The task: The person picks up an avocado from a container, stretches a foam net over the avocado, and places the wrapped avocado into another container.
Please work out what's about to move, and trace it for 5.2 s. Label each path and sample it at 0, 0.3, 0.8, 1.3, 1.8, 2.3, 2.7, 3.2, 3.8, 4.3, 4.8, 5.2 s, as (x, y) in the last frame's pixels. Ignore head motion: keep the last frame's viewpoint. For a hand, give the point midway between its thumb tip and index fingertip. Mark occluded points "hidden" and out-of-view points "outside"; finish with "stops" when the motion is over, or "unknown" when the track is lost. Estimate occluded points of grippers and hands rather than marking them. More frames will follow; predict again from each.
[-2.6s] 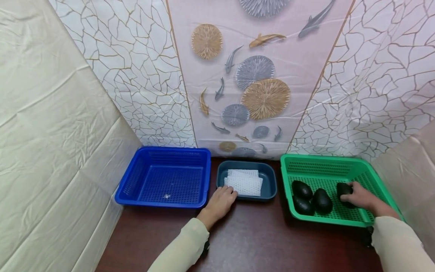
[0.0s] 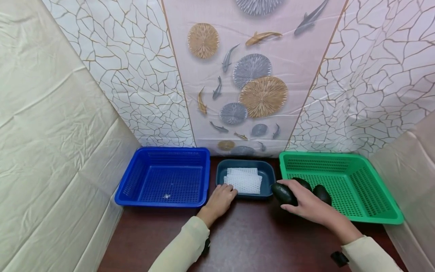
dark green avocado: (283, 194) (274, 201) (267, 211) (265, 219) (265, 221) (264, 221) (264, 220) stops
left hand: (237, 194) (237, 193) (237, 193) (237, 194) (238, 193) (237, 193) (237, 193) (237, 193) (237, 193) (243, 182) stops
right hand: (281, 191) (273, 198) (267, 210) (267, 216) (267, 219) (266, 218) (265, 217) (265, 214) (265, 208) (264, 195) (260, 184) (262, 181)

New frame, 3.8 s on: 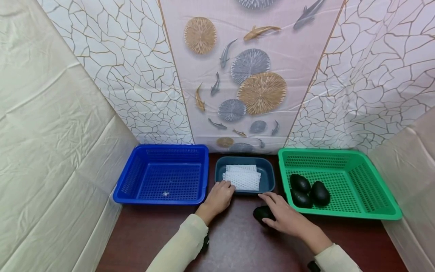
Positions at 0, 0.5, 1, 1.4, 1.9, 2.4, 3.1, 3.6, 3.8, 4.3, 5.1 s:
white foam net sleeve: (242, 181) (242, 181) (242, 181) (246, 181) (246, 180) (245, 180) (244, 178) (248, 178) (248, 180) (254, 178) (251, 183)
left hand: (236, 190) (242, 179) (241, 179) (241, 177) (241, 178) (240, 176) (240, 171) (243, 169) (245, 170) (259, 170) (251, 167)
right hand: (264, 206) (262, 192) (259, 181) (261, 179) (261, 178) (262, 177) (262, 174) (263, 177) (265, 182) (264, 178) (267, 185)

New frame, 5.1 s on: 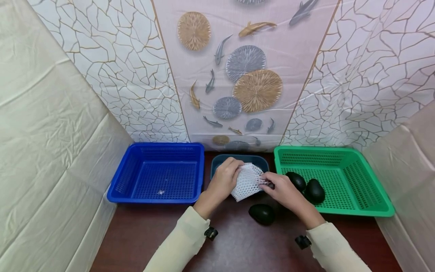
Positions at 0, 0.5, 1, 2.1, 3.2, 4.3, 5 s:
left hand: (247, 166) (248, 168) (255, 177) (250, 174) (247, 174) (251, 179) (242, 177)
right hand: (263, 183) (263, 185) (263, 184) (262, 185) (264, 183) (264, 184) (263, 200)

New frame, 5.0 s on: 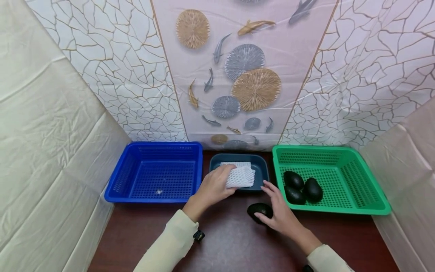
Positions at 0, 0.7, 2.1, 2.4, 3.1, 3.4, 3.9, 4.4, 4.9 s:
dark green avocado: (260, 213) (260, 214) (258, 210) (259, 201) (265, 180) (263, 180) (261, 181) (258, 183) (256, 184)
left hand: (240, 176) (236, 179) (232, 176) (232, 175) (233, 175) (234, 176) (240, 178) (245, 178) (247, 180)
right hand: (262, 199) (261, 209) (261, 208) (262, 200) (269, 179) (266, 179) (263, 181) (261, 182) (259, 183)

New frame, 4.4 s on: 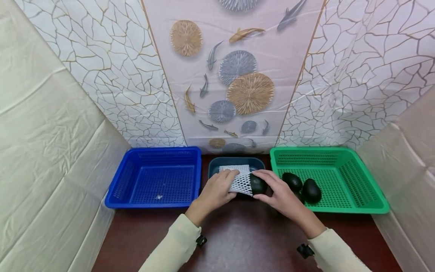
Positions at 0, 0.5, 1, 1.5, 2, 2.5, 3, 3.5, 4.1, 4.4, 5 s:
left hand: (242, 180) (244, 182) (247, 184) (249, 185) (250, 183) (240, 178) (236, 180) (243, 183) (250, 187) stops

